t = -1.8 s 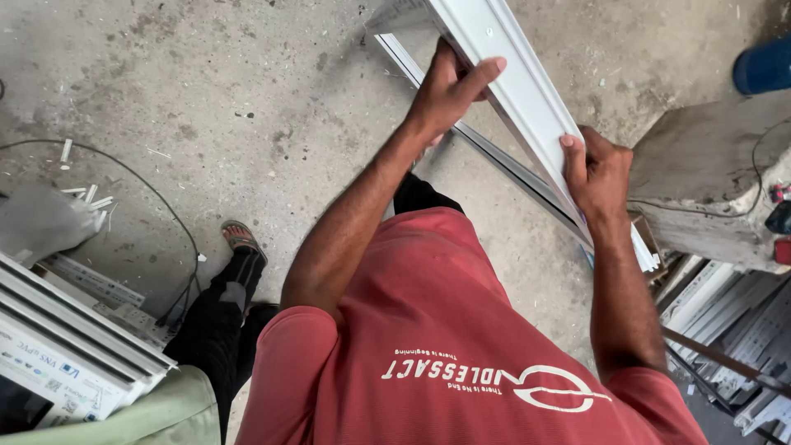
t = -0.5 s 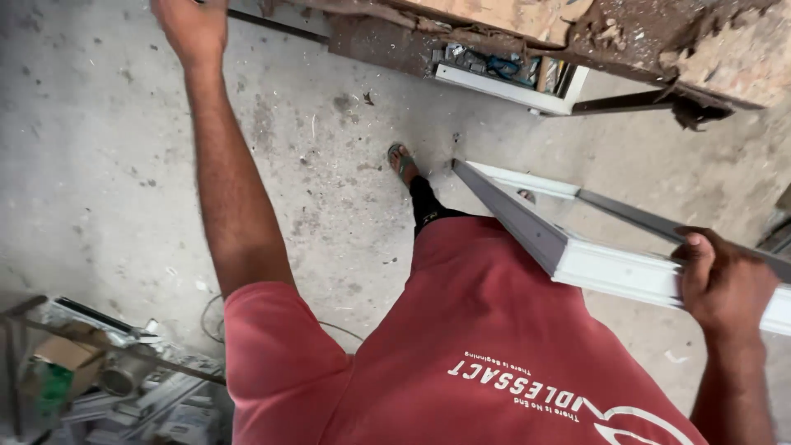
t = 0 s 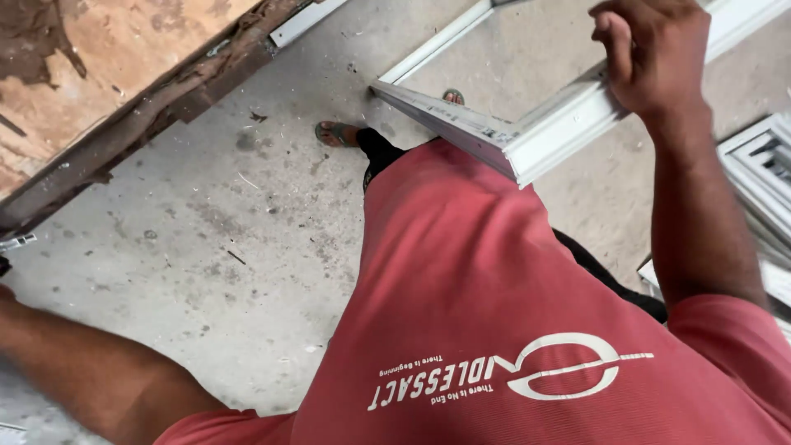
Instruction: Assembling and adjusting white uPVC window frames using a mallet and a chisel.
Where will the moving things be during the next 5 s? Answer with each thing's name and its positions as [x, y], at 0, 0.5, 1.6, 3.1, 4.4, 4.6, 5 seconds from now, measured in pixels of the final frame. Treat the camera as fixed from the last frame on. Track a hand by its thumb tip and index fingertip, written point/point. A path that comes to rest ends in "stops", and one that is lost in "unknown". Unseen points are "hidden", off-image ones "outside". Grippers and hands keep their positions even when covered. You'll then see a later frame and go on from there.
white uPVC window frame: [581, 93] [597, 93] [727, 185] stops
red-tipped mallet with black grip: hidden hidden [757, 104] outside outside outside [777, 18]
chisel with blue and pink handle: hidden hidden [722, 136] [695, 149] [696, 176] [676, 173] [685, 169]
right hand: [614, 16]/[596, 30] [583, 32]/[583, 34] [737, 133]/[679, 142] outside/[790, 15] outside [766, 96]/outside [750, 84]/[777, 71]

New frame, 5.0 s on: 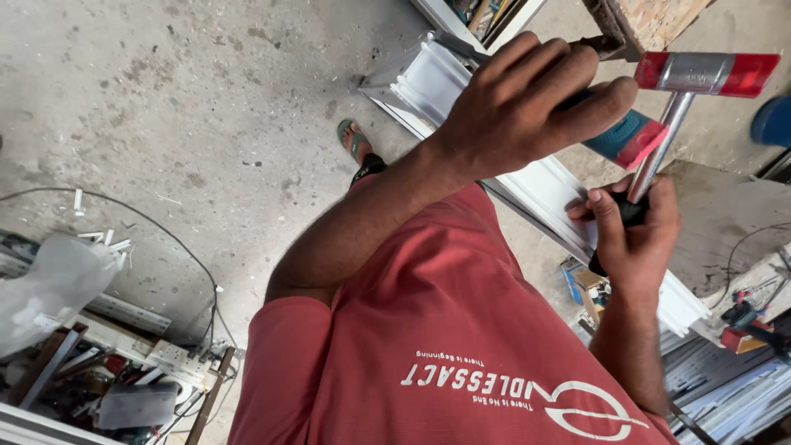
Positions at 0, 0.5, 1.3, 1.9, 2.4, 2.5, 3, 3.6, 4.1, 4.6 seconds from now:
red-tipped mallet with black grip: [661, 146] [660, 130] [687, 104] [760, 237] outside [707, 160] [761, 169] outside outside outside
chisel with blue and pink handle: [562, 105] [564, 107] [564, 110] [575, 102] [589, 110] [547, 55] [600, 135] [599, 134] [600, 121] [610, 163]
left hand: [591, 93]/[628, 80] [604, 108]/[630, 100] [615, 85]/[644, 90] [621, 77]/[646, 88] [636, 82]/[655, 81] [614, 66]/[612, 58] [672, 136]/[674, 137] [666, 131]/[673, 132] [668, 116]/[674, 103] [700, 174]/[692, 173]
right hand: [597, 188]/[615, 194] [596, 185]/[617, 182] [611, 176]/[633, 159] [651, 210]/[683, 206] [758, 275]/[760, 266] [661, 221]/[673, 224] [657, 211]/[678, 202] [693, 242]/[733, 234] [751, 263]/[758, 251] [695, 231]/[719, 190]

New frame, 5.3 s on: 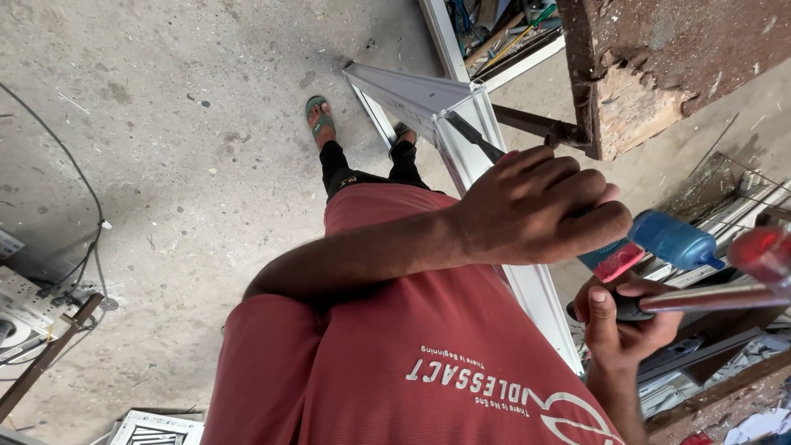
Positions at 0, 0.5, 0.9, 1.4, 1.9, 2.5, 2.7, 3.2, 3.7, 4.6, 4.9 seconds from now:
white uPVC window frame: [501, 222] [501, 222] [501, 222] [501, 222] [501, 222] [501, 222] [501, 222] [501, 222] [501, 222] [574, 245] [536, 271]
red-tipped mallet with black grip: [704, 298] [731, 393] [718, 303] [694, 288] [687, 309] [735, 281] [730, 271] [769, 388] [732, 251] [601, 213] [782, 260]
chisel with blue and pink handle: [550, 200] [549, 196] [562, 221] [542, 201] [545, 200] [542, 199] [583, 196] [590, 171] [548, 159] [499, 139] [640, 208]
left hand: [618, 213]/[604, 215] [602, 188]/[584, 195] [623, 223]/[605, 222] [603, 197]/[585, 207] [606, 202]/[590, 207] [602, 203]/[586, 203] [661, 209]/[659, 201] [643, 161]/[647, 156] [622, 149]/[618, 134] [544, 119]/[528, 126] [713, 226]/[725, 217]
right hand: [598, 289]/[629, 281] [691, 353]/[684, 355] [621, 280]/[645, 291] [593, 279]/[613, 281] [598, 289]/[619, 290] [622, 280]/[643, 284] [631, 278]/[652, 283] [772, 354]/outside [628, 279]/[649, 282] [574, 271]/[595, 258] [665, 288]/[685, 282]

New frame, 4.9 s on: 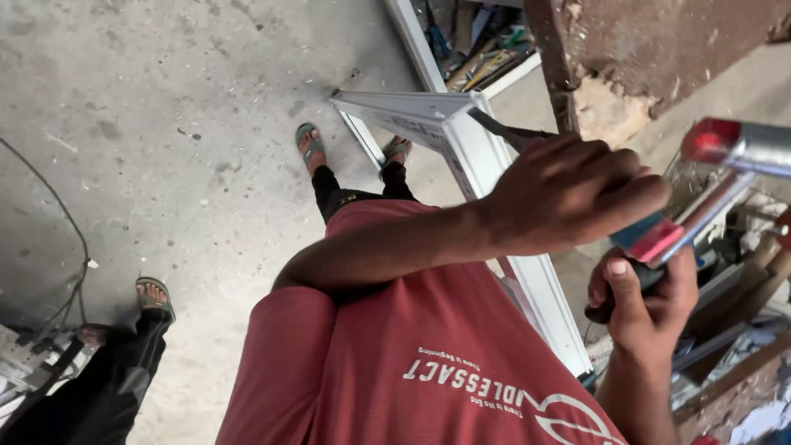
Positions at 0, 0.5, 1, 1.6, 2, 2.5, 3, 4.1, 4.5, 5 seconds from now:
white uPVC window frame: [513, 235] [513, 235] [513, 235] [513, 235] [513, 235] [513, 235] [513, 235] [498, 234] [500, 235] [433, 161]
red-tipped mallet with black grip: [698, 216] [719, 271] [742, 316] [725, 274] [729, 277] [712, 240] [734, 313] [548, 215] [540, 193] [480, 120]
chisel with blue and pink handle: [581, 188] [566, 164] [581, 163] [612, 186] [604, 166] [582, 144] [606, 183] [375, 172] [346, 186] [411, 204]
left hand: [639, 194]/[645, 183] [611, 156]/[618, 140] [620, 150]/[622, 136] [682, 186]/[682, 175] [662, 150]/[674, 131] [647, 145]/[647, 129] [676, 184]/[669, 171] [408, 171]/[400, 149] [381, 157]/[375, 149] [443, 190]/[436, 179]
right hand: [616, 257]/[631, 249] [652, 281]/[673, 272] [716, 307]/[731, 288] [661, 267]/[681, 271] [663, 269]/[684, 274] [641, 267]/[662, 270] [689, 285]/[706, 299] [519, 246]/[533, 240] [514, 228]/[526, 217] [471, 183]/[484, 158]

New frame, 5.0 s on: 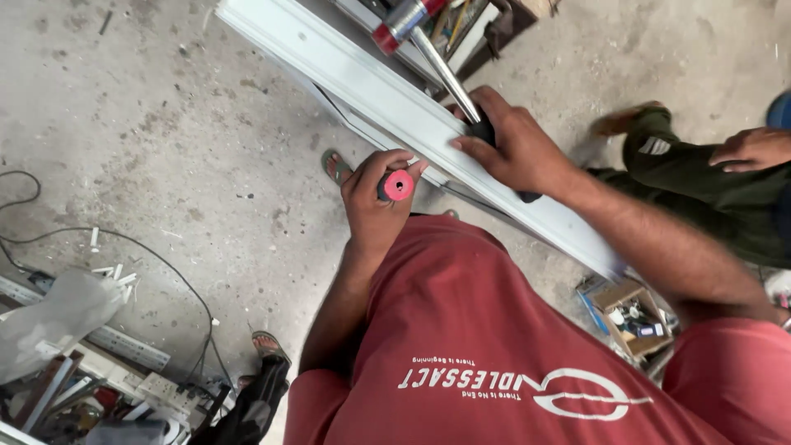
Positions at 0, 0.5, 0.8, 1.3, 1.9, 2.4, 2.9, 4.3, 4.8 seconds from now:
white uPVC window frame: [426, 136] [367, 113] [379, 114] [418, 62] stops
red-tipped mallet with black grip: [447, 80] [604, 102] [689, 198] [657, 275] [640, 311] [611, 321] [599, 316] [631, 337] [618, 326]
chisel with blue and pink handle: [394, 187] [416, 188] [433, 198] [462, 185] [617, 307] [642, 299] [604, 262] [608, 242] [616, 255]
left hand: [424, 164]/[409, 156] [436, 175]/[425, 147] [455, 187]/[451, 156] [483, 183]/[492, 155] [604, 300]/[645, 300] [639, 319]/[683, 315] [607, 289]/[628, 271] [611, 253]/[636, 246] [615, 274]/[644, 264]
right hand: [460, 145]/[469, 115] [565, 151]/[578, 127] [626, 218]/[645, 209] [621, 293]/[632, 284] [618, 332]/[618, 312] [606, 329]/[598, 313] [592, 326]/[588, 318] [625, 363]/[626, 355] [609, 340]/[609, 335]

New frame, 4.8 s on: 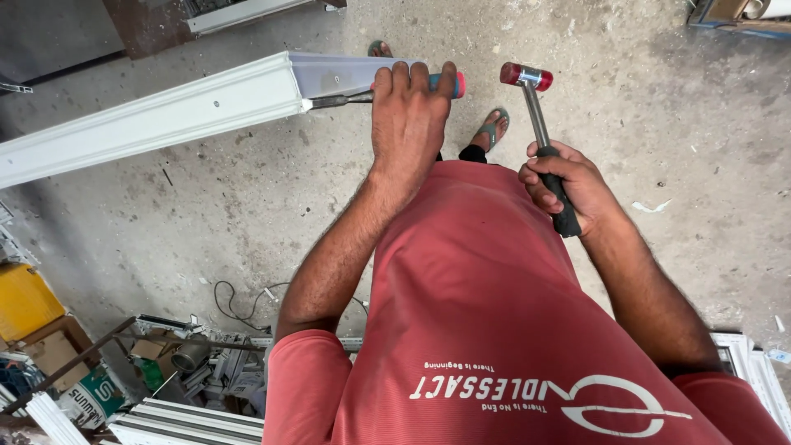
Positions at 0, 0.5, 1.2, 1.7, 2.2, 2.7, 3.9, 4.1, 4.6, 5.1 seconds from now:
red-tipped mallet with black grip: [540, 133] [521, 132] [547, 126] [546, 122] [555, 120] [530, 147] [586, 121] [590, 115] [584, 116] [610, 117]
chisel with blue and pink handle: [389, 93] [386, 91] [383, 85] [413, 117] [399, 99] [369, 80] [400, 83] [397, 76] [394, 97] [398, 91]
left hand: [431, 101]/[443, 59] [421, 100]/[438, 60] [414, 81]/[428, 48] [477, 128]/[478, 80] [478, 131]/[471, 59] [446, 92]/[457, 34] [476, 101]/[498, 40] [476, 111]/[489, 22] [458, 84]/[469, 40] [469, 78]/[487, 40]
right hand: [537, 161]/[534, 154] [516, 164]/[513, 155] [517, 160]/[520, 149] [540, 147]/[537, 138] [539, 162]/[536, 148] [536, 204]/[533, 190] [568, 178]/[567, 162] [563, 178]/[561, 163] [550, 191]/[551, 175] [578, 181]/[581, 161]

